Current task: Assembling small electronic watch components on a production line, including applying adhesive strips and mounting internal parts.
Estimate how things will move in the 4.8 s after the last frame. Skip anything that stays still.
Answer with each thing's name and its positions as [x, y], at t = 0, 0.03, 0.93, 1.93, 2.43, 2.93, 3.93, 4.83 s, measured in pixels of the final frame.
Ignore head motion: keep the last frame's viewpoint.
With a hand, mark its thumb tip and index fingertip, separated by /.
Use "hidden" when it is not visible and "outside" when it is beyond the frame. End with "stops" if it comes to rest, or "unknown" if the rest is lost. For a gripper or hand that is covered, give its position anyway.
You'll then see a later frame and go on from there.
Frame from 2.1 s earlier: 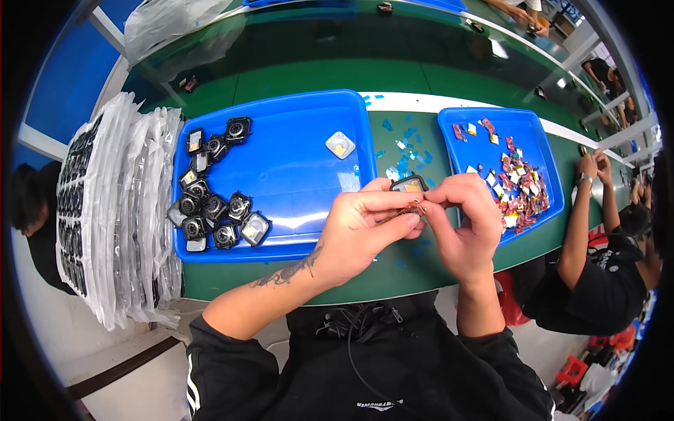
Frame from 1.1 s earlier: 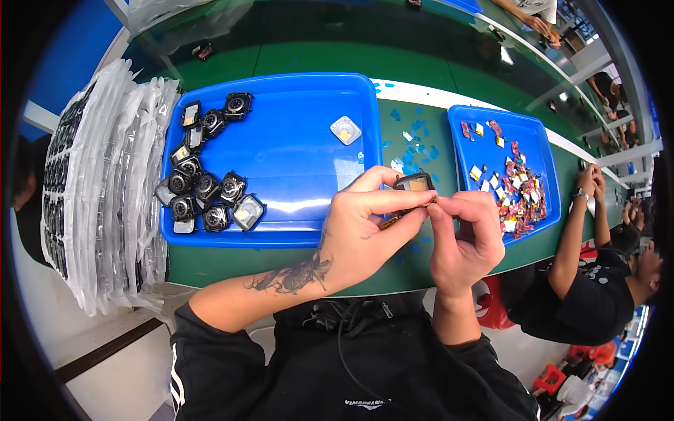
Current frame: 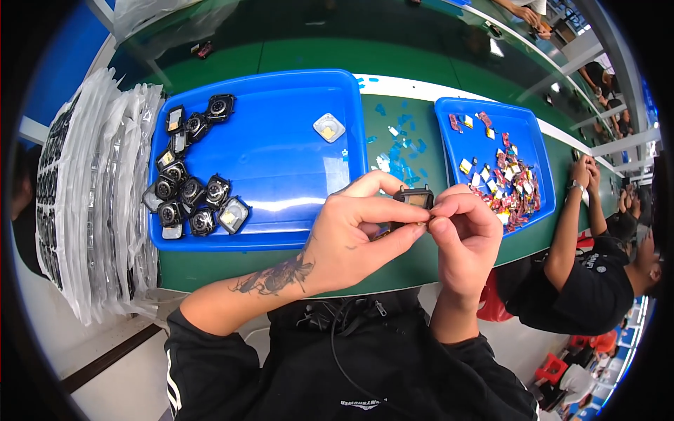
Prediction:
black watch case with red circuit board: [415, 202] [415, 202] [421, 202] [422, 205] [418, 202] [440, 199] [420, 56] [481, 48]
left hand: [409, 230]/[421, 216] [408, 231]/[421, 216] [411, 232]/[423, 216] [414, 227]/[420, 215] [404, 223]/[411, 205] [395, 216]/[405, 178] [356, 302]/[367, 304] [101, 218]/[96, 189]
right hand: [430, 223]/[436, 211] [430, 223]/[436, 211] [428, 223]/[430, 209] [425, 221]/[425, 210] [414, 219]/[424, 205] [411, 211]/[414, 209] [407, 82]/[418, 54] [228, 131]/[226, 117]

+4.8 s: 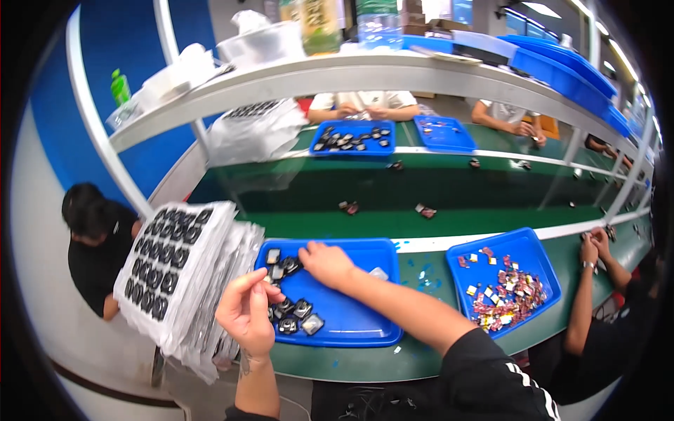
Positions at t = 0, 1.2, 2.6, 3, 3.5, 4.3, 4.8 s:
black square watch case: hidden [396, 292] [413, 303] [417, 306] [396, 290] [407, 294] [404, 292]
red circuit board with wired battery: hidden hidden [432, 325] [430, 332] [421, 304] [424, 316] [422, 314]
left hand: [257, 285]/[260, 271] [405, 288]/[401, 282] [428, 319]/[429, 313] [429, 323]/[430, 319] [414, 296]/[415, 293] [423, 303]/[424, 296] [419, 302]/[421, 299]
right hand: [312, 265]/[311, 256] [483, 289]/[488, 284] [440, 303]/[438, 307] [442, 296]/[444, 299] [448, 285]/[447, 282] [432, 292]/[428, 294] [426, 294]/[421, 291]

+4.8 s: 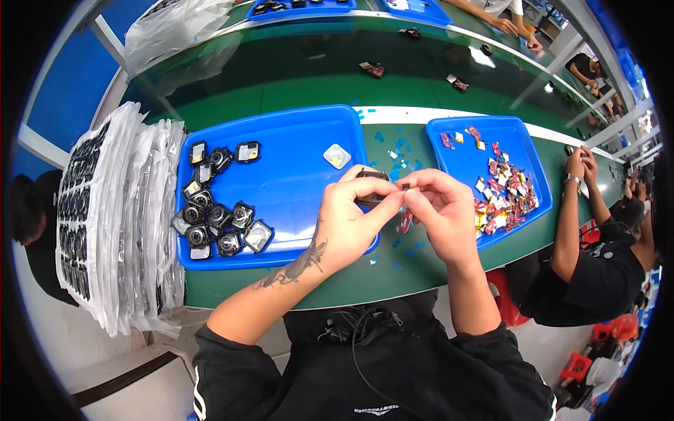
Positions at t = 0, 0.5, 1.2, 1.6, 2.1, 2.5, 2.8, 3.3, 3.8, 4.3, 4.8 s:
black square watch case: [372, 183] [405, 229] [379, 186] [384, 187] [390, 206] [406, 195] [396, 204] [410, 195] [410, 194] [418, 206] [395, 177]
red circuit board with wired battery: [405, 218] [419, 193] [415, 249] [417, 238] [394, 235] [406, 243] [409, 230] [415, 230] [407, 216] [408, 225] [405, 204]
left hand: [400, 201]/[400, 195] [416, 245]/[422, 223] [397, 200]/[404, 199] [382, 186]/[396, 169] [392, 205]/[388, 171] [394, 210]/[399, 180] [394, 196]/[397, 183] [401, 211]/[410, 182] [400, 213]/[410, 184] [399, 217]/[413, 192] [386, 185]/[387, 149]
right hand: [409, 189]/[401, 184] [426, 166]/[421, 162] [423, 236]/[425, 228] [426, 225]/[425, 218] [404, 231]/[400, 221] [410, 219]/[404, 209] [415, 221]/[412, 209] [415, 208]/[417, 193] [414, 209]/[420, 203] [416, 210]/[443, 199] [415, 217]/[420, 202]

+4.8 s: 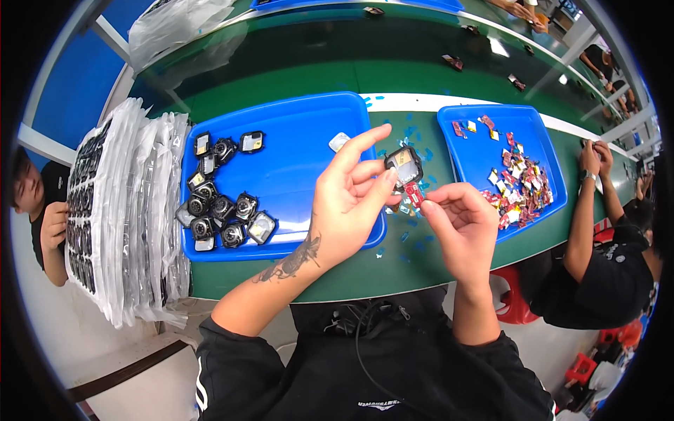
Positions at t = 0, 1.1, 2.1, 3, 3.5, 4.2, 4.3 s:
black square watch case: [403, 166] [416, 193] [422, 175] [410, 178] [400, 59] [436, 71] [436, 71]
red circuit board with wired battery: [414, 196] [424, 205] [427, 191] [408, 180] [392, 62] [433, 71] [433, 71]
clear square cover with yellow sticker: [339, 142] [339, 142] [339, 142] [339, 142] [336, 146] [351, 135] [351, 135]
left hand: [393, 175]/[395, 137] [402, 211]/[406, 201] [403, 200]/[412, 170] [400, 190]/[405, 150] [329, 158]/[342, 138] [267, 144]/[271, 126] [268, 143]/[270, 125]
right hand: [424, 209]/[429, 194] [432, 202]/[432, 190] [417, 194]/[437, 179] [407, 190]/[428, 162] [407, 71]/[416, 59] [472, 128]/[473, 122] [471, 129]/[472, 123]

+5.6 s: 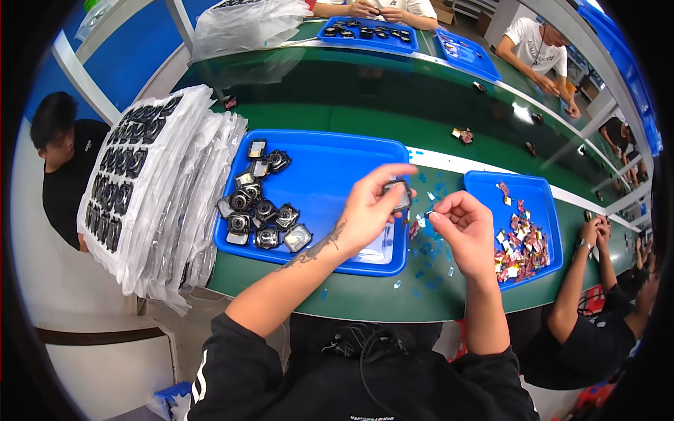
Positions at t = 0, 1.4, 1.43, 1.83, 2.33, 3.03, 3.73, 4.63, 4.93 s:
black square watch case: [397, 195] [434, 198] [434, 194] [426, 210] [417, 214] [411, 209] [415, 231] [423, 221] [427, 212]
red circuit board with wired battery: [417, 224] [470, 222] [471, 221] hidden hidden [428, 225] [433, 250] [434, 230] [424, 240]
left hand: [408, 196]/[414, 182] [423, 203]/[429, 180] [425, 201]/[432, 178] [443, 215]/[443, 208] [438, 223]/[428, 216] [421, 229]/[422, 221] [426, 248]/[432, 242] [425, 227]/[433, 211] [418, 224]/[426, 183]
right hand: [431, 217]/[439, 212] [473, 219]/[474, 214] [477, 221]/[477, 215] [459, 216]/[459, 207] [443, 221]/[439, 209] [436, 223]/[439, 210] [457, 225]/[460, 216] [445, 232]/[447, 220] [438, 231]/[441, 223]

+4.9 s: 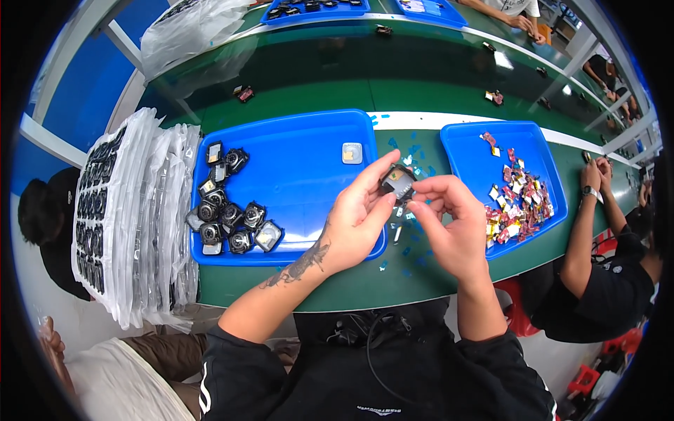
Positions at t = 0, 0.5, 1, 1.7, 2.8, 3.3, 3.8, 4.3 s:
black square watch case: [398, 183] [407, 183] [410, 185] [414, 195] [407, 194] [413, 207] [414, 196] [408, 195]
red circuit board with wired battery: [402, 214] [404, 212] [401, 217] [400, 219] [416, 214] [420, 222] [419, 207] [402, 204]
left hand: [392, 197]/[393, 150] [398, 203]/[405, 173] [398, 204]/[407, 177] [395, 203]/[409, 181] [401, 214]/[412, 197] [411, 225]/[414, 216] [411, 219]/[420, 199] [408, 212]/[408, 171]
right hand: [416, 202]/[418, 192] [410, 201]/[414, 193] [413, 202]/[422, 199] [409, 199]/[425, 177] [425, 216]/[422, 206] [433, 213]/[435, 206] [422, 213]/[438, 193] [416, 204]/[428, 167]

